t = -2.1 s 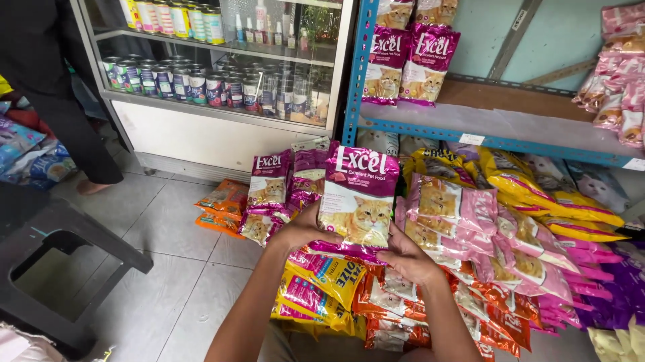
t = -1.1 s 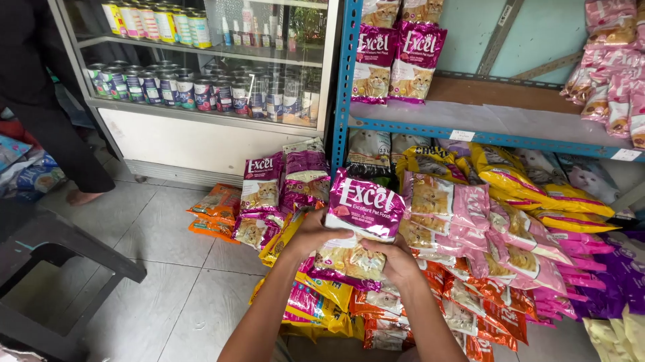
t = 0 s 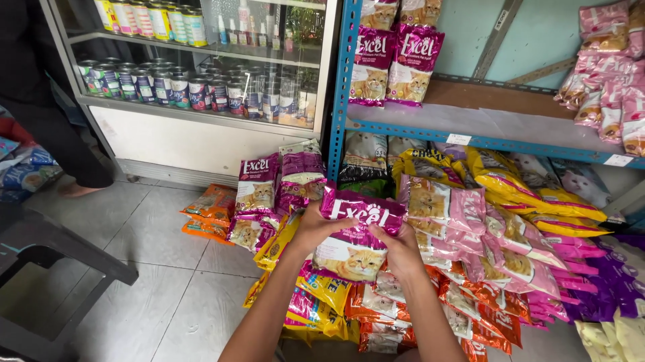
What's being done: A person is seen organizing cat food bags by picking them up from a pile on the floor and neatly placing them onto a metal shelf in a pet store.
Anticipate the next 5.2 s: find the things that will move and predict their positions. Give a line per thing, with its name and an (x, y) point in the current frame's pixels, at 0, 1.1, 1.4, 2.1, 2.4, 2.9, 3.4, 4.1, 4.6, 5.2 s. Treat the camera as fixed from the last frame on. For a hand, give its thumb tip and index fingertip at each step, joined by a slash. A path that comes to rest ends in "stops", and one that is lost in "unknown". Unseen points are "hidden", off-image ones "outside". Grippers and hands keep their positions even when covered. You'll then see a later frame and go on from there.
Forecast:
magenta Excel cat food bag: (356, 235) (363, 239) (371, 221) (404, 126) (419, 104) (429, 73) (408, 74) (406, 74) (410, 69) (408, 68)
left hand: (359, 229)/(351, 213) (355, 244)/(352, 212) (358, 235)/(352, 207) (402, 136)/(387, 125) (394, 92)/(395, 101) (394, 113)/(379, 97) (388, 108)/(380, 96) (382, 110)/(382, 100) stops
right hand: (370, 231)/(374, 220) (384, 219)/(387, 208) (396, 190)/(398, 190) (405, 154)/(420, 148) (427, 129)/(443, 127) (432, 99)/(441, 92) (416, 96)/(427, 90) (398, 112)/(399, 116) (398, 106)/(399, 105) (394, 99)/(384, 96)

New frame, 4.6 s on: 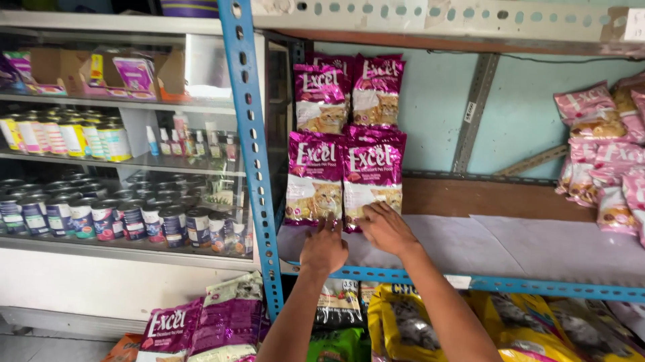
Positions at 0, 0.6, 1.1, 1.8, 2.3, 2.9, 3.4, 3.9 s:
left hand: (342, 242)/(340, 222) (342, 243)/(338, 223) (340, 245)/(339, 226) (337, 246)/(337, 226) (334, 256)/(345, 248) outside/(290, 356) outside/(231, 335) outside/(219, 328)
right hand: (365, 230)/(365, 228) (358, 220)/(344, 218) (369, 227)/(359, 202) (362, 226)/(355, 200) (386, 232)/(374, 226) (315, 349)/(321, 332) (252, 356)/(274, 328) (226, 341)/(260, 321)

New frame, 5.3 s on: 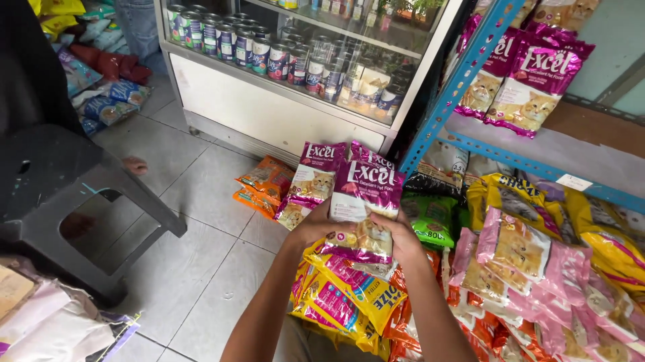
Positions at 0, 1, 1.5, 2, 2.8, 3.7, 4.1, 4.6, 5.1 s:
magenta Excel cat food bag: (363, 211) (391, 254) (438, 256) (506, 230) (565, 127) (525, 92) (533, 92) (532, 94) (546, 96)
left hand: (361, 230)/(355, 203) (386, 225)/(381, 216) (429, 218)/(429, 214) (474, 260)/(460, 221) (539, 163)/(525, 128) (486, 127)/(492, 104) (485, 128)/(493, 105) (484, 131)/(489, 110) (486, 134)/(492, 112)
right hand: (368, 217)/(376, 200) (410, 232)/(409, 232) (463, 245)/(463, 243) (547, 205)/(534, 223) (530, 168)/(549, 148) (512, 123)/(553, 104) (500, 132)/(506, 136) (500, 130)/(505, 137) (503, 131)/(498, 135)

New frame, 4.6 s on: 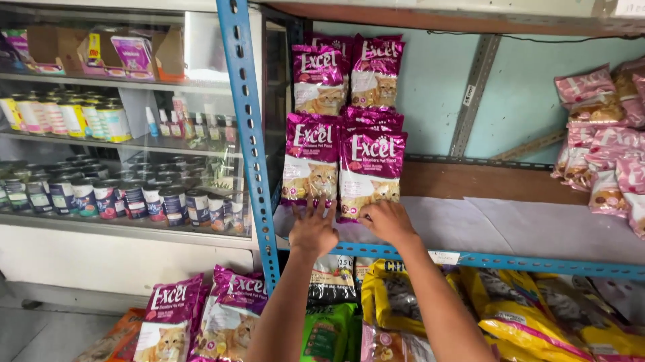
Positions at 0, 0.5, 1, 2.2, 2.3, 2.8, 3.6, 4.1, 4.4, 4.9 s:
magenta Excel cat food bag: (371, 175) (375, 177) (375, 179) (384, 184) stops
magenta Excel cat food bag: (169, 320) (169, 320) (169, 320) (169, 320) (169, 320) (192, 322) (176, 342) outside outside outside
left hand: (333, 230)/(335, 202) (336, 232)/(339, 204) (336, 233)/(340, 205) (195, 309)/(193, 284) (176, 327)/(174, 304) (174, 355)/(152, 336) outside/(126, 361) outside outside outside
right hand: (362, 217)/(370, 224) (356, 223)/(355, 227) (359, 220)/(368, 231) (225, 311)/(223, 283) (208, 325)/(211, 292) outside/(187, 309) outside/(177, 350) outside outside outside

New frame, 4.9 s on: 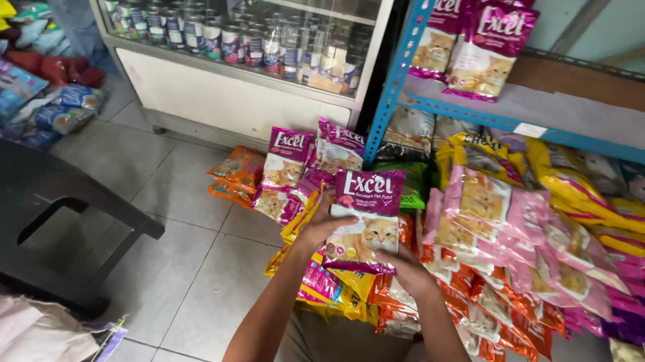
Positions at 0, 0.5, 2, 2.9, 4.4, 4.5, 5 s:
magenta Excel cat food bag: (364, 219) (380, 242) (456, 146) (458, 22) (445, 30) (444, 36) (444, 36)
left hand: (357, 221)/(343, 191) (373, 227)/(362, 201) (414, 179)/(408, 147) (437, 105)/(423, 85) (432, 103)/(418, 92) (431, 104)/(419, 90) (433, 105)/(424, 86)
right hand: (375, 253)/(398, 241) (394, 247)/(413, 219) (450, 177)/(465, 148) (451, 53)/(468, 37) (423, 87)/(421, 50) (432, 94)/(436, 53) (438, 88)/(451, 47)

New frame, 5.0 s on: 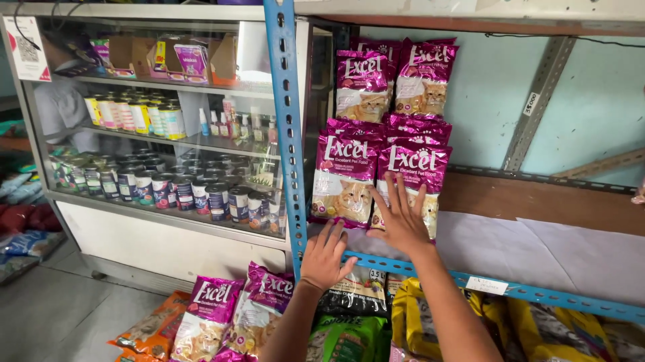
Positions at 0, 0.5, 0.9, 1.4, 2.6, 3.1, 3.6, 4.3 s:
magenta Excel cat food bag: (262, 312) (262, 312) (262, 312) (262, 312) (252, 334) outside outside outside
left hand: (355, 259)/(346, 234) (355, 258)/(343, 237) (343, 273)/(339, 242) (241, 339)/(238, 311) (232, 334)/(234, 338) outside outside outside
right hand: (367, 233)/(369, 189) (376, 231)/(377, 198) (342, 279)/(344, 249) (280, 326)/(279, 301) (252, 346)/(277, 327) outside outside outside

